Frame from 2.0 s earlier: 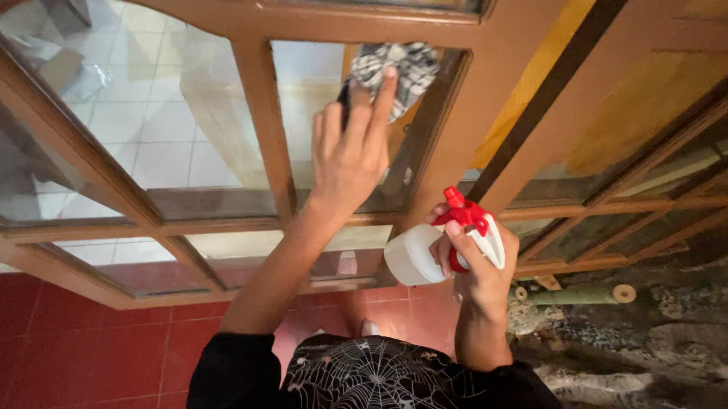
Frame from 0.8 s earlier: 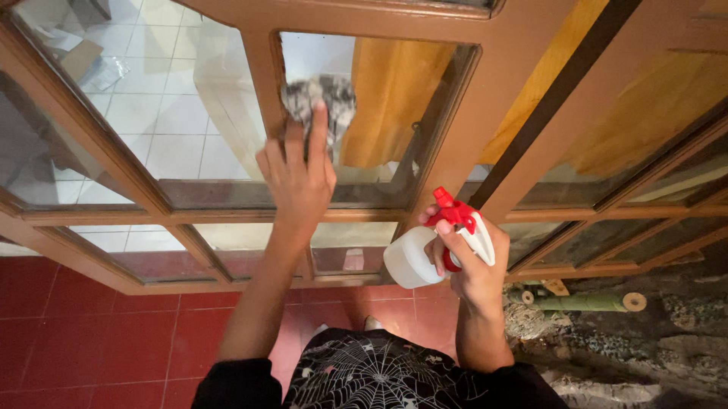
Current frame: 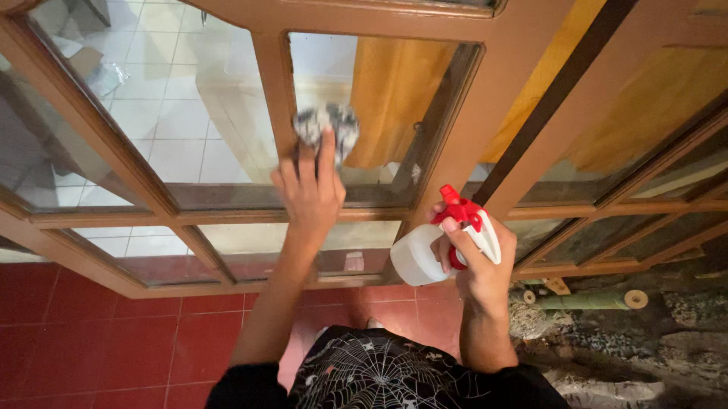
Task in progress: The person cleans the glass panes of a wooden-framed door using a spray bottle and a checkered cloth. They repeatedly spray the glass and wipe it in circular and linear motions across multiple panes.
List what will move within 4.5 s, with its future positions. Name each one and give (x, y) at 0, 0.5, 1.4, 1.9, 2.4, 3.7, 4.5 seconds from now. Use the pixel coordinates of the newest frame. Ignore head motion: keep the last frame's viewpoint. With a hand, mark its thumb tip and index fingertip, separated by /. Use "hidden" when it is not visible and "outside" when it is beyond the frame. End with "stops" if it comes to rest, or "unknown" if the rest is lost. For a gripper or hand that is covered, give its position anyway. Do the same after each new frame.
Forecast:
black-and-white checkered cloth: (326, 133) (362, 148) (406, 88) (380, 169) (384, 157) (342, 163) (386, 203)
white spray bottle with red nozzle: (441, 243) (441, 245) (449, 239) (449, 245) (453, 247) (440, 246) (460, 257)
left hand: (325, 163)/(326, 132) (350, 174)/(361, 144) (391, 125)/(402, 85) (372, 192)/(379, 166) (374, 183)/(382, 154) (342, 182)/(341, 159) (375, 224)/(389, 202)
right hand: (448, 225)/(442, 211) (450, 225)/(442, 214) (458, 218)/(450, 202) (459, 224)/(452, 207) (463, 226)/(456, 212) (452, 225)/(443, 211) (474, 237)/(466, 223)

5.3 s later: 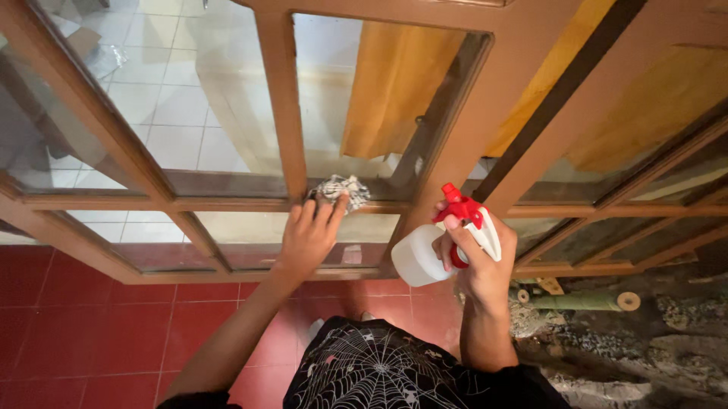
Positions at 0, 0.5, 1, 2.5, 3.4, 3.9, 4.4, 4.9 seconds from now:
black-and-white checkered cloth: (340, 194) (331, 156) (347, 45) (331, 72) (377, 58) (378, 184) (418, 78) (402, 136)
white spray bottle with red nozzle: (441, 242) (427, 233) (427, 226) (438, 227) (439, 227) (447, 233) (453, 238) (455, 240)
left hand: (328, 218)/(342, 192) (321, 184)/(329, 154) (343, 96)/(349, 39) (330, 117)/(330, 72) (367, 104)/(376, 57) (368, 203)/(379, 179) (404, 115)/(418, 75) (394, 163)/(406, 134)
right hand: (450, 220)/(444, 209) (436, 212)/(429, 199) (433, 206)/(425, 190) (451, 205)/(442, 190) (451, 206)/(444, 193) (459, 212)/(451, 201) (469, 218)/(462, 204) (470, 221)/(461, 207)

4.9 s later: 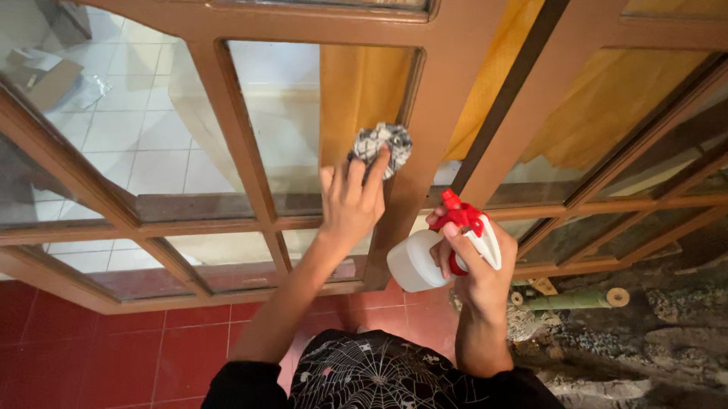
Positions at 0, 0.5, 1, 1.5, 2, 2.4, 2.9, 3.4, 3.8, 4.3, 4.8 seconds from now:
black-and-white checkered cloth: (381, 150) (377, 198) (364, 203) (318, 204) (313, 117) (354, 66) (388, 67) (318, 85) (329, 153) (323, 65) (348, 187)
white spray bottle with red nozzle: (438, 248) (427, 249) (415, 248) (401, 246) (409, 237) (426, 229) (432, 229) (408, 230) (407, 225) (409, 228) (409, 233)
left hand: (376, 176)/(384, 148) (369, 229)/(376, 206) (358, 233)/(360, 208) (317, 227)/(320, 203) (312, 149)/(314, 116) (350, 107)/(355, 63) (376, 105)/(388, 60) (315, 122)/(317, 83) (326, 176)/(329, 149) (320, 99)/(323, 57) (343, 202)/(346, 181)
right hand: (451, 228)/(442, 215) (438, 229)/(430, 215) (425, 228)/(418, 215) (407, 221)/(402, 209) (416, 214)/(409, 204) (433, 206)/(426, 195) (443, 205)/(434, 190) (415, 205)/(409, 192) (415, 201)/(408, 186) (419, 205)/(412, 189) (417, 207)/(409, 194)

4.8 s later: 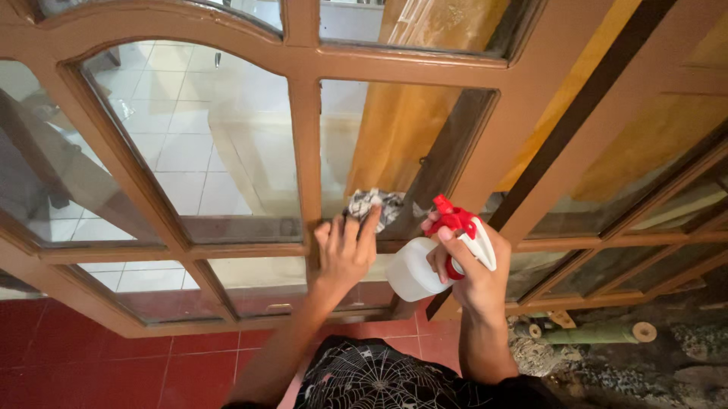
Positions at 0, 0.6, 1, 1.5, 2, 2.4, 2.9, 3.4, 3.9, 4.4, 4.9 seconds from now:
black-and-white checkered cloth: (375, 210) (354, 151) (358, 201) (366, 231) (383, 230) (408, 193) (406, 187) (402, 190) (415, 127) (373, 177) (364, 161)
white spray bottle with red nozzle: (437, 256) (432, 261) (418, 268) (396, 286) (390, 285) (394, 257) (390, 254) (350, 265) (327, 257) (305, 270) (299, 269)
left hand: (369, 224)/(374, 204) (354, 182)/(359, 151) (359, 215)/(350, 195) (354, 246)/(352, 211) (359, 245)/(356, 218) (398, 281)/(354, 220) (395, 289)/(373, 238) (361, 292)/(362, 257) (347, 275)/(321, 231) (324, 283)/(309, 234) (320, 279)/(318, 258)
right hand: (445, 232)/(437, 220) (439, 239)/(432, 226) (423, 254)/(416, 241) (412, 274)/(396, 255) (390, 279)/(385, 258) (398, 240)/(399, 225) (388, 234)/(392, 217) (375, 242)/(396, 199) (408, 166)/(410, 131) (376, 193)/(359, 173) (365, 181)/(347, 157)

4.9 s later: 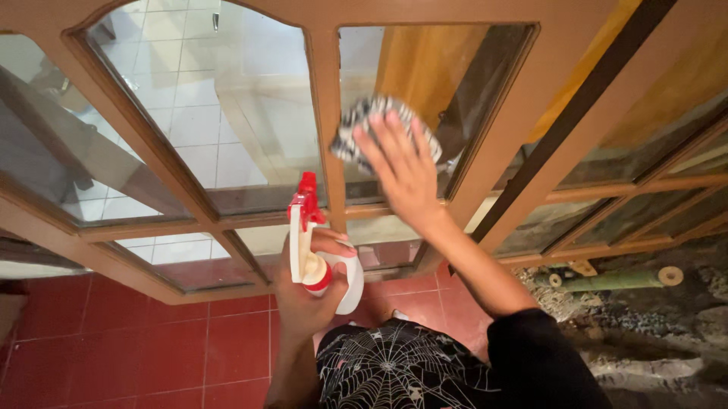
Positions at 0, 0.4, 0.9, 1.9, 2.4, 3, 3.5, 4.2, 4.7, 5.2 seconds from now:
black-and-white checkered cloth: (381, 133) (378, 132) (384, 73) (390, 93) (382, 164) (372, 123) (397, 77) (427, 129) (427, 128) (434, 92)
white spray bottle with red nozzle: (321, 256) (329, 252) (334, 236) (316, 244) (327, 248) (334, 247) (332, 245) (334, 241) (332, 245) (328, 247)
left hand: (344, 264)/(339, 242) (347, 263)/(333, 217) (357, 238)/(333, 190) (337, 242)/(319, 201) (345, 248)/(329, 209) (352, 248)/(341, 210) (353, 243)/(337, 203) (358, 241)/(341, 204) (351, 243)/(339, 206) (346, 245)/(334, 210)
right hand: (383, 154)/(362, 129) (374, 153)/(356, 128) (391, 94)/(365, 59) (392, 128)/(375, 85) (383, 181)/(364, 158) (375, 140)/(350, 113) (409, 100)/(386, 59) (428, 154)/(427, 116) (426, 153)/(427, 118) (429, 117)/(430, 80)

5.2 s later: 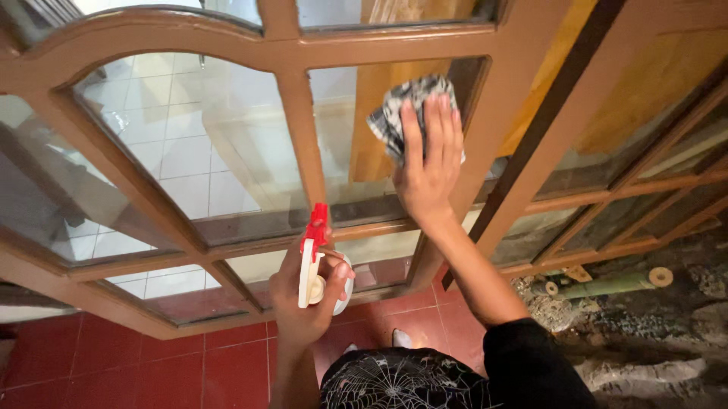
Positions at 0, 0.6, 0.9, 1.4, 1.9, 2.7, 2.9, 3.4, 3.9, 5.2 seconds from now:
black-and-white checkered cloth: (414, 116) (347, 108) (379, 106) (406, 155) (384, 117) (351, 110) (350, 130) (351, 165) (351, 130) (367, 219)
white spray bottle with red nozzle: (323, 267) (313, 268) (313, 267) (324, 266) (331, 273) (313, 268) (307, 267) (305, 266) (305, 267) (292, 271)
left hand: (341, 264)/(327, 231) (332, 263)/(316, 231) (331, 264)/(314, 231) (343, 263)/(328, 232) (351, 266)/(332, 238) (332, 262)/(315, 231) (327, 261)/(308, 230) (326, 262)/(306, 227) (324, 261)/(306, 228) (313, 267)/(299, 235)
right hand: (411, 138)/(409, 105) (353, 127)/(324, 93) (386, 125)/(363, 90) (414, 170)/(399, 143) (390, 137)/(369, 107) (364, 136)/(331, 101) (356, 151)/(330, 121) (349, 184)/(331, 159) (350, 148)/(331, 120) (369, 235)/(351, 215)

